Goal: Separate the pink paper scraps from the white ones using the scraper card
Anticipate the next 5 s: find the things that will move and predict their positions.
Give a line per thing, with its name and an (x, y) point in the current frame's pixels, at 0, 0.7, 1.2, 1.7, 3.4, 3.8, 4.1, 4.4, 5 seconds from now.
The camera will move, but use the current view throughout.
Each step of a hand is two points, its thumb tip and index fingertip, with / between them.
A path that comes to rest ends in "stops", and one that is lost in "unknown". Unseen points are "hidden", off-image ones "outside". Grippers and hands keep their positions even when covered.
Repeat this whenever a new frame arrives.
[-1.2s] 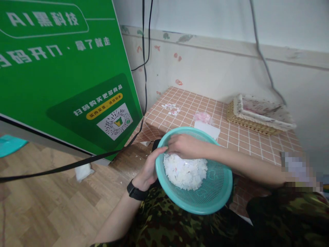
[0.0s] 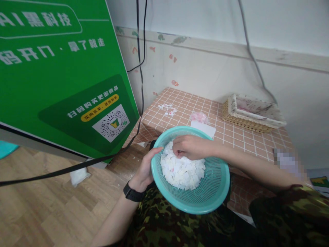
teal plastic colander of white paper scraps: (190, 171) (184, 166) (182, 161) (183, 162) (169, 157) (167, 153) (169, 151) (170, 151) (172, 153)
left hand: (163, 148)/(167, 150) (156, 147)/(161, 147) (153, 145)/(158, 144) (155, 143)/(162, 144) (138, 144)/(145, 140) (139, 143)/(144, 140) (143, 143)/(149, 140) stops
right hand: (179, 154)/(180, 158) (201, 111)/(199, 111) (201, 108)/(199, 109) (178, 155)/(180, 156) (200, 107)/(199, 109) (200, 112)/(198, 114) (178, 157)/(183, 157) (176, 156)/(180, 156) (177, 150)/(179, 152)

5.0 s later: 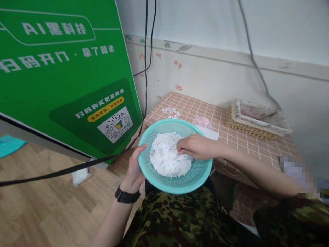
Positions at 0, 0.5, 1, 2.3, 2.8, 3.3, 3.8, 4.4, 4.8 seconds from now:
teal plastic colander of white paper scraps: (175, 156) (175, 158) (172, 165) (171, 175) (179, 170) stops
white scraper card: (210, 134) (210, 134) (210, 134) (197, 123) (189, 120) (180, 114) (169, 101) (172, 99) (167, 100)
left hand: (148, 145)/(155, 142) (148, 147)/(152, 144) (145, 153)/(148, 151) (154, 162)/(157, 164) (162, 156)/(166, 159) stops
right hand: (181, 153)/(183, 156) (184, 145)/(183, 149) (205, 114)/(203, 115) (207, 146)/(204, 136) (210, 154)/(198, 143) (213, 140)/(201, 131) (189, 118)/(187, 117) (192, 116)/(189, 116) (185, 116)/(182, 117)

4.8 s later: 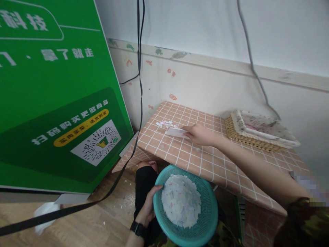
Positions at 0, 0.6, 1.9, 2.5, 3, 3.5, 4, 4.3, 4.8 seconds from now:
teal plastic colander of white paper scraps: (186, 206) (186, 206) (185, 205) (186, 199) (190, 201) stops
white scraper card: (176, 132) (166, 145) (193, 142) (185, 120) (188, 123) (192, 125) (192, 122) (188, 125) (185, 125)
right hand: (187, 134)/(183, 133) (174, 145)/(167, 136) (199, 141)/(197, 129) (192, 119)/(184, 115) (196, 121)/(187, 118) (198, 123)/(189, 121) (199, 121)/(190, 119) (196, 123)/(187, 121) (193, 123)/(185, 122)

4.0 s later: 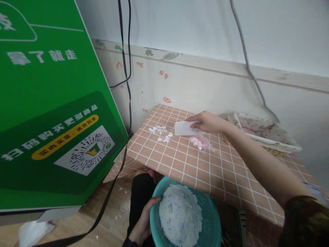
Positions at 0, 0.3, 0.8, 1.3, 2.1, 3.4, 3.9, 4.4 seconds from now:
white scraper card: (186, 128) (182, 131) (178, 131) (182, 134) (185, 128) (183, 130) (183, 131) (181, 132)

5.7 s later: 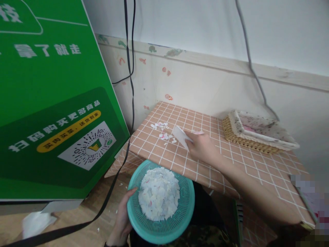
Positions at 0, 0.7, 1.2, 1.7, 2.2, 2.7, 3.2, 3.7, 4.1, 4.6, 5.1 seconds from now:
teal plastic colander of white paper scraps: (161, 200) (153, 202) (154, 202) (154, 202) (156, 203) (159, 205) (161, 205) (161, 203) (157, 199) stops
white scraper card: (181, 137) (179, 142) (174, 140) (174, 139) (172, 143) (176, 147) (172, 150) (177, 142) (173, 141) (170, 147) (175, 149)
small cluster of white and pink paper scraps: (167, 137) (166, 139) (166, 141) (166, 142) (164, 141) (161, 136) (161, 136) (165, 142) (162, 148) (161, 151) (163, 152)
left hand: (139, 190)/(141, 188) (130, 190)/(131, 189) (130, 189)/(131, 189) (131, 189)/(132, 190) (132, 190)/(134, 189) (134, 190)/(138, 188) (136, 189)/(139, 189) (137, 188)/(140, 188) (133, 185)/(135, 184) (130, 183)/(132, 182) (131, 183)/(136, 181)
right hand: (190, 140)/(185, 137) (189, 144)/(181, 139) (186, 142)/(176, 137) (186, 139)/(177, 135) (184, 141)/(174, 136) (184, 146)/(176, 142) (177, 152)/(171, 148) (186, 144)/(179, 137) (185, 147)/(178, 140) (185, 155)/(176, 147) (188, 154)/(180, 146)

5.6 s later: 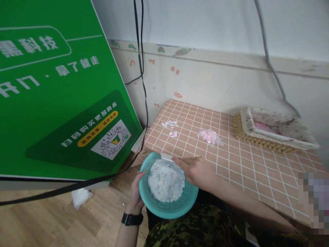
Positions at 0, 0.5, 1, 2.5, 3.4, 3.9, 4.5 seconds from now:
white scraper card: (168, 157) (182, 131) (187, 134) hidden (183, 143) (177, 147) (179, 136)
small cluster of white and pink paper scraps: (173, 134) (174, 135) (174, 139) (173, 140) (172, 140) (170, 145) (168, 148)
right hand: (186, 167)/(173, 158) (192, 129)/(184, 128) (196, 131)/(189, 131) unknown

